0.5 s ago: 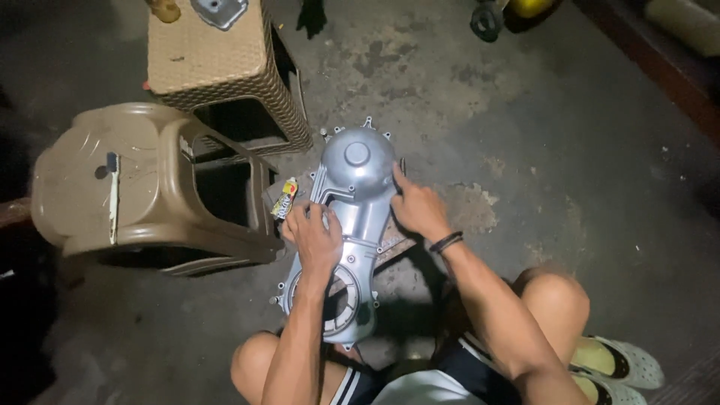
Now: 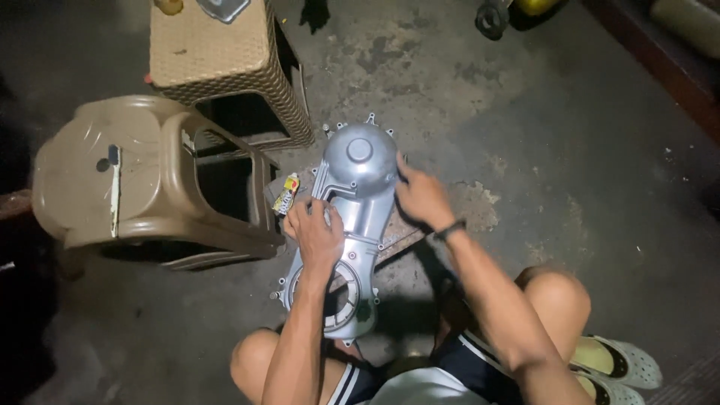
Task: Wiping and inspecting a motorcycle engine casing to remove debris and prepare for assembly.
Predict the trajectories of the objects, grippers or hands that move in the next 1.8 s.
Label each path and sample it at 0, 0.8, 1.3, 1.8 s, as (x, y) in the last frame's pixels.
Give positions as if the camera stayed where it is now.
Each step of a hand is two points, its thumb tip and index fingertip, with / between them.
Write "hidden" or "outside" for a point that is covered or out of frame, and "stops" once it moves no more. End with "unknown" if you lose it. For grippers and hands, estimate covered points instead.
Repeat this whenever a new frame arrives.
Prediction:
right hand: (400, 185)/(399, 158) (396, 207)/(387, 172) (391, 220)/(378, 188) (395, 217)/(389, 187)

